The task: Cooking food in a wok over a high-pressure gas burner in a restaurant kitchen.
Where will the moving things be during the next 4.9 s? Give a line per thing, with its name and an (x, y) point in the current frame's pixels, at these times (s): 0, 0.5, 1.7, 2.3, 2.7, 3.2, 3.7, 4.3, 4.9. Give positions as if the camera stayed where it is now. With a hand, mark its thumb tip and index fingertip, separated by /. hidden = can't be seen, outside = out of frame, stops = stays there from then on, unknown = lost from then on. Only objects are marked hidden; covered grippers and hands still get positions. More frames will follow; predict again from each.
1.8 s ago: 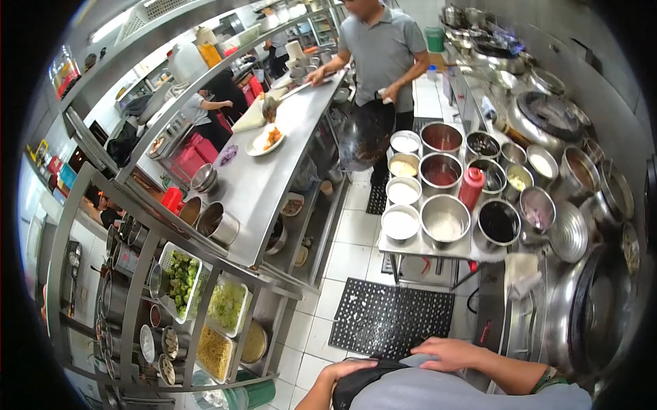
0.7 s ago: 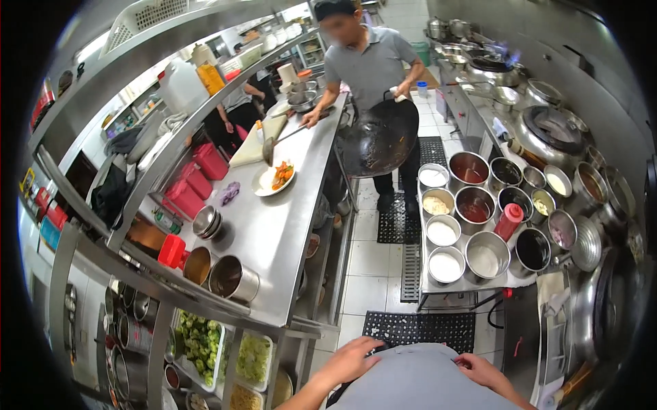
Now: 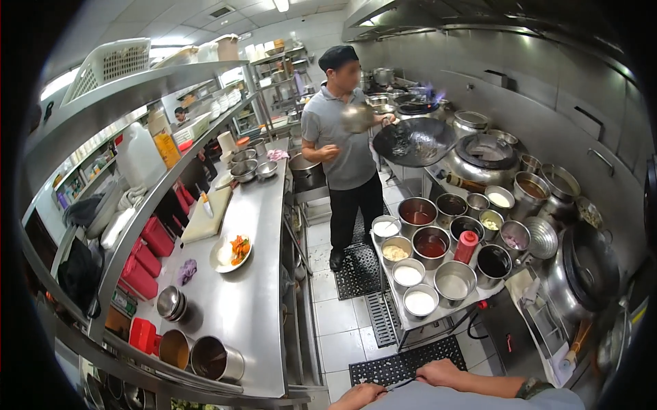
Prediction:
steel ladle with wooden handle: hidden hidden hidden hidden hidden hidden (634, 226) (595, 171) (610, 181)
left hand: (386, 394)/(387, 390) (378, 399)/(382, 396) (438, 390)/(428, 394) (544, 236)/(544, 208) unknown
right hand: (418, 381)/(424, 379) (435, 395)/(436, 388) (490, 407)/(489, 409) (531, 337)/(528, 336) (600, 340)/(602, 338) unknown

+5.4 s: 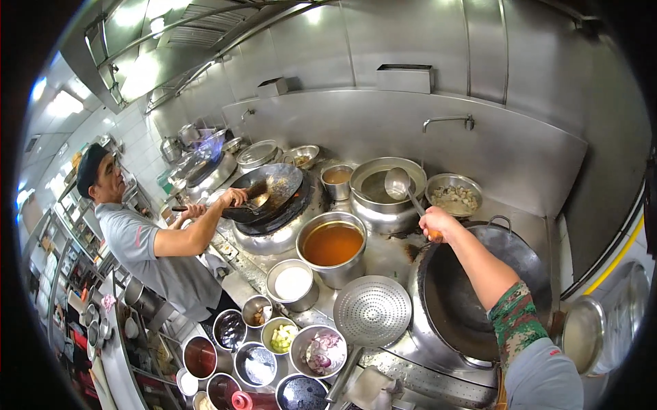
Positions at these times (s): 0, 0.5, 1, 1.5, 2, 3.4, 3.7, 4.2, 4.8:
steel ladle with wooden handle: (414, 201) (435, 212) (424, 197) (423, 204) (426, 195) hidden (594, 312) (590, 331) (593, 323)
steel canister of white liquid: (292, 283) (292, 283) (292, 283) (293, 283) (308, 299) stops
left hand: outside (393, 397)/(380, 379) (352, 360)/(344, 350) (304, 301)/(304, 301) (323, 311)/(318, 306) outside outside outside (343, 388)/(338, 372)
right hand: (424, 223)/(425, 222) (455, 232)/(452, 227) (439, 223)/(436, 213) (447, 210)/(450, 211) (444, 226)/(442, 212) unknown

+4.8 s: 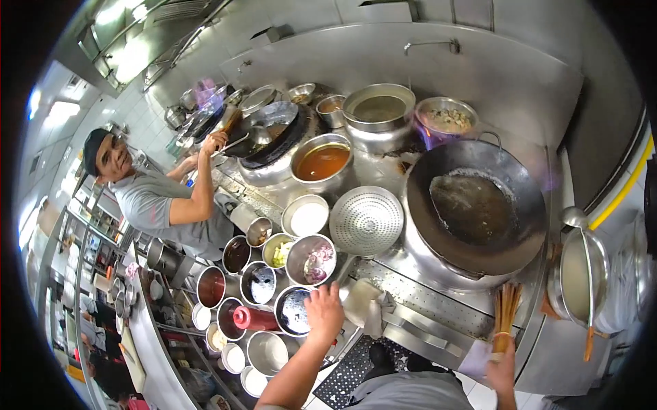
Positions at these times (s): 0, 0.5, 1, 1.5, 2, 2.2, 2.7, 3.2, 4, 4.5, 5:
bamboo wok brush: (504, 322) (407, 283) (518, 328) (541, 339) (515, 238) (486, 198) (508, 190) (515, 235) (499, 187) (535, 213) (516, 181)
off-white kitchen cloth: (364, 305) (364, 305) (367, 303) (425, 311) (453, 348) (383, 304) (368, 305) stops
left hand: (338, 301)/(333, 284) (337, 287)/(334, 266) (373, 321)/(358, 303) (425, 321)/(429, 312) (452, 351)/(456, 337) (385, 313)/(377, 307) (376, 314)/(365, 307) (480, 291)/(478, 274) (474, 283)/(466, 279) stops
right hand: (493, 362)/(511, 337) (435, 313)/(437, 285) (534, 346)/(532, 335) (548, 374)/(554, 352) (544, 272)/(542, 245) (512, 224)/(508, 216) (518, 212)/(512, 199) (537, 252)/(529, 244) (519, 212)/(512, 195) (548, 236)/(544, 231) (522, 216)/(522, 212)

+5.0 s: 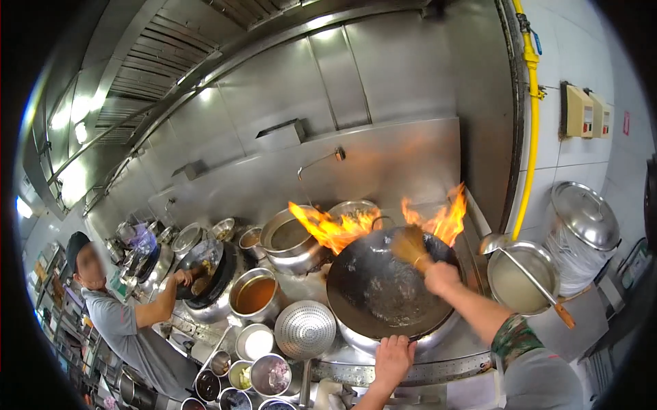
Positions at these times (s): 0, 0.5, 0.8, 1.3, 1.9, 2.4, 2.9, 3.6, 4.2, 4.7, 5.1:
large black wok with loop handles: (393, 283) (389, 286) (394, 285) (382, 276) (336, 229) (394, 287) stops
bamboo wok brush: (414, 252) (405, 314) (445, 246) (487, 330) (470, 348) (468, 341) stops
left hand: (413, 344)/(405, 344) (412, 340)/(399, 346) (419, 341)/(406, 342) (395, 328)/(375, 329) (305, 229)/(300, 245) (420, 330)/(407, 331) (431, 379)/(422, 373) unknown
right hand: (432, 275)/(431, 272) (437, 314)/(422, 304) (475, 270)/(469, 256) (508, 369)/(511, 345) (468, 387)/(484, 366) (443, 379)/(437, 363) (384, 319)/(373, 313) unknown

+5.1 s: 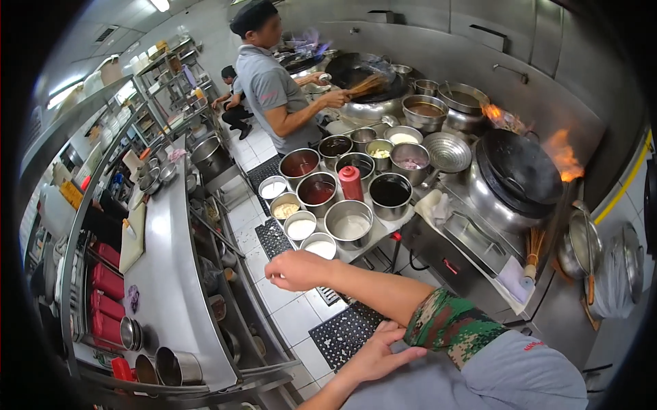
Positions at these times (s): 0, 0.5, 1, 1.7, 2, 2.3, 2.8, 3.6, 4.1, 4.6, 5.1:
left hand: (421, 348)/(423, 332) (412, 341)/(417, 320) (434, 302)/(424, 313) (455, 313)/(451, 317) (463, 279)/(458, 272) (466, 263)/(460, 254) (487, 242)/(478, 239) (479, 267)/(477, 265) (490, 265)/(489, 250) (501, 267)/(494, 262) (501, 302)/(495, 311)
right hand: (279, 280)/(278, 279) (273, 277)/(270, 268) (326, 328)/(325, 322) (334, 176)/(330, 176) (382, 122)/(376, 127) (380, 111)/(373, 116) (332, 172)/(330, 171) (393, 121)/(390, 124) (398, 138)/(397, 139) (391, 194)/(392, 191) (388, 275)/(389, 274)

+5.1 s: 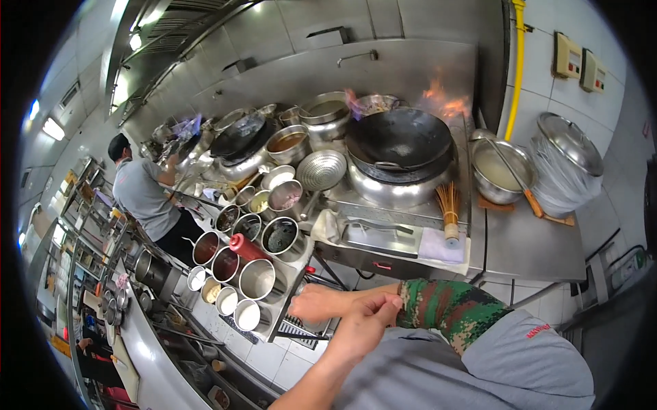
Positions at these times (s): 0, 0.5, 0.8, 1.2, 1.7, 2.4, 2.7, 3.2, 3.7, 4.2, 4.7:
left hand: (396, 295)/(401, 303) (393, 302)/(390, 309) (385, 334)/(377, 321) (372, 314)/(364, 306) (382, 298)/(375, 294) (339, 314)/(340, 309) (342, 299)/(346, 286) (396, 214)/(398, 200) (457, 161)/(460, 158) (449, 172)/(445, 175) (402, 174)/(394, 174)
right hand: (306, 311)/(307, 310) (342, 308)/(344, 308) (298, 262)/(297, 266) (274, 229)/(272, 231) (279, 205)/(278, 207) (267, 176)/(263, 178) (298, 165)/(293, 167) (359, 120)/(359, 122) (341, 125)/(342, 122) (375, 175)/(370, 169) (531, 215)/(537, 207)

